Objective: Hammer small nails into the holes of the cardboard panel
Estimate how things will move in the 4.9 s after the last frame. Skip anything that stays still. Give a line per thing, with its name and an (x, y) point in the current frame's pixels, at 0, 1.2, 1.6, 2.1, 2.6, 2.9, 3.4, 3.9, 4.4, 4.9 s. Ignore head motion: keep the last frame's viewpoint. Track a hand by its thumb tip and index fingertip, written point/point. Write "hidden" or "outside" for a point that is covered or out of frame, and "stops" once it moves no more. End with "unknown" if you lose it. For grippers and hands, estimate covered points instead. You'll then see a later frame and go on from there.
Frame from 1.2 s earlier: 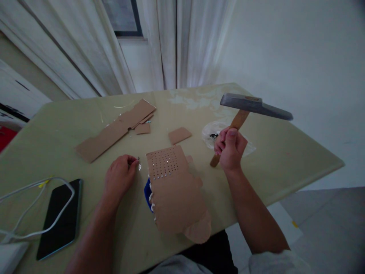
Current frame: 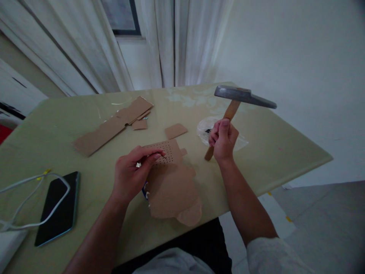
hammer with wooden handle: (230, 113) (230, 113) (231, 113) (231, 113) (231, 113) (231, 113) (231, 113) (231, 113) (231, 113) (214, 121)
small metal nail: (163, 155) (168, 160) stops
left hand: (158, 154)/(163, 152) (162, 158)/(169, 157) (162, 159)/(170, 157) (162, 159)/(171, 157) (163, 160)/(172, 158) (162, 159)/(171, 158) (163, 159)/(172, 158) (163, 159)/(172, 159) (166, 161)/(170, 161) (169, 162)/(169, 161)
right hand: (227, 117)/(217, 132) (228, 118)/(217, 133) (229, 118)/(217, 133) (229, 117)/(218, 133) (229, 117)/(218, 133) (229, 117)/(218, 133) (229, 118)/(218, 132) (229, 117)/(218, 132) (228, 117)/(218, 133) (209, 125)/(212, 142)

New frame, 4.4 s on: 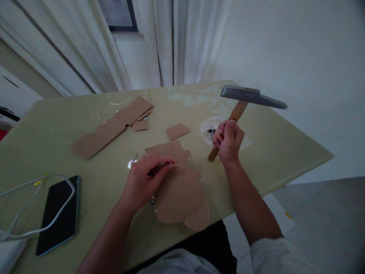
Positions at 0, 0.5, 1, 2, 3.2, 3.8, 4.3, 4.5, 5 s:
hammer with wooden handle: (237, 113) (219, 122) (202, 153) (197, 154) (195, 157) (197, 155) (199, 155) (192, 160) (193, 159)
left hand: (169, 164)/(173, 164) (173, 164)/(173, 163) (172, 163)/(175, 162) (174, 164)/(175, 164) (173, 164)/(175, 166) (174, 165)/(175, 166) (180, 171)/(177, 155) stops
right hand: (235, 118)/(222, 133) (215, 127)/(216, 143) (203, 162)/(220, 174) (198, 162)/(221, 173) (197, 162)/(218, 173) (197, 162)/(220, 174) (198, 163)/(217, 175) (196, 165)/(216, 175) (194, 164)/(213, 175)

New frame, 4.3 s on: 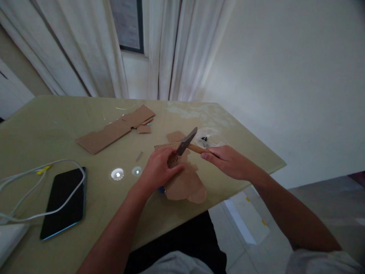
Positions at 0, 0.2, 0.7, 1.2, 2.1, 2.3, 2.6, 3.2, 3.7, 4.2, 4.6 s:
hammer with wooden handle: (198, 150) (192, 155) (193, 154) (200, 135) (223, 126) stops
small metal nail: hidden hidden hidden hidden (140, 157) (140, 157) (141, 156) (150, 140) (176, 157) stops
left hand: (181, 165)/(180, 153) (181, 165)/(180, 150) (182, 165)/(180, 151) (173, 151)/(169, 140) (138, 157)/(134, 161) (137, 158)/(134, 161) (138, 158)/(135, 162) (149, 141)/(148, 140) (176, 158)/(178, 159) stops
right hand: (198, 154)/(210, 165) (196, 157)/(209, 167) (195, 158)/(207, 167) (199, 137)/(207, 149) (219, 128)/(212, 138) (220, 128)/(213, 138) (220, 128)/(213, 138) (218, 129)/(211, 139) (215, 131)/(209, 140) (214, 132)/(209, 140) (217, 129)/(211, 138)

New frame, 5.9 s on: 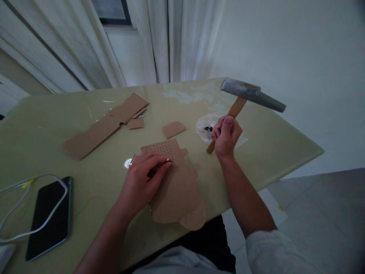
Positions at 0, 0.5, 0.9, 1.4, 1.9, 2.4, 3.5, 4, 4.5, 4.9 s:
hammer with wooden handle: (236, 110) (234, 110) (233, 111) (218, 114) (204, 152) (201, 147) (198, 151) (199, 148) (198, 148) (201, 150)
small metal nail: (168, 160) (168, 160) (169, 160) (172, 160) (175, 159) (174, 159) (176, 159) (175, 159) (175, 160) (173, 162)
left hand: (167, 163)/(170, 163) (167, 163)/(170, 164) (168, 164)/(171, 164) (171, 164)/(174, 162) (172, 162)/(175, 161) (172, 161)/(175, 159) (172, 162)/(176, 160) (172, 162)/(176, 160) (172, 163)/(175, 162) (175, 164)/(175, 162)
right hand: (231, 115)/(220, 128) (230, 115)/(220, 128) (230, 115)/(219, 128) (216, 120)/(212, 133) (203, 160)/(224, 168) (199, 159)/(221, 169) (197, 160)/(221, 171) stops

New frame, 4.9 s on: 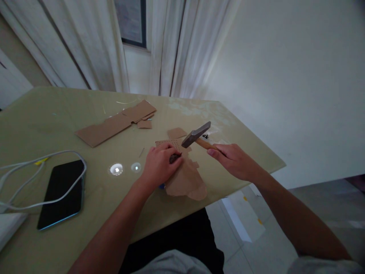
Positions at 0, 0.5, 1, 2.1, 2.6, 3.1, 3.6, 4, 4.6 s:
hammer with wooden handle: (205, 145) (197, 152) (196, 153) (224, 122) stops
small metal nail: (141, 152) (141, 152) (141, 152) hidden (146, 152) (143, 142) (138, 131) (188, 148) (181, 150)
left hand: (181, 157)/(181, 156) (183, 159)/(179, 151) (183, 160)/(180, 151) (142, 154)/(143, 156) (144, 152)/(143, 155) (145, 154)/(143, 156) (140, 135)/(139, 134) (188, 148)/(187, 148) (182, 152)/(180, 155)
right hand: (204, 150)/(216, 162) (199, 155)/(211, 166) (198, 155)/(211, 166) (223, 123)/(215, 134) stops

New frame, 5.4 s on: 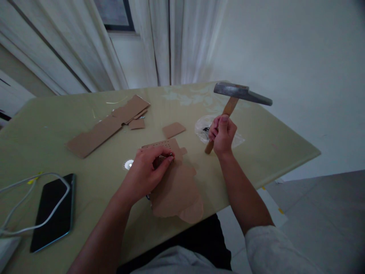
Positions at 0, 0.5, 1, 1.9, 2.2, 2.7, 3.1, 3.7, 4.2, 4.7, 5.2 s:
hammer with wooden handle: (229, 110) (229, 109) (228, 110) (209, 142) (205, 143) (196, 152) (197, 152) (202, 146) (201, 146) (197, 151) (212, 126)
left hand: (172, 157)/(174, 160) (172, 157)/(174, 160) (172, 157)/(175, 159) (174, 158)/(178, 158) (174, 157)/(178, 158) (174, 158)/(177, 159) (174, 158)/(177, 160) (174, 158)/(176, 162) (176, 162)/(177, 159) (182, 167)/(177, 155) (155, 146)/(152, 134)
right hand: (226, 113)/(216, 127) (226, 113)/(216, 128) (226, 113)/(216, 128) (209, 150)/(227, 159) (201, 154)/(221, 165) (197, 158)/(220, 168) (197, 159)/(222, 170) (199, 156)/(222, 168) (198, 158)/(218, 169) (195, 159)/(215, 171) (209, 129)/(214, 144)

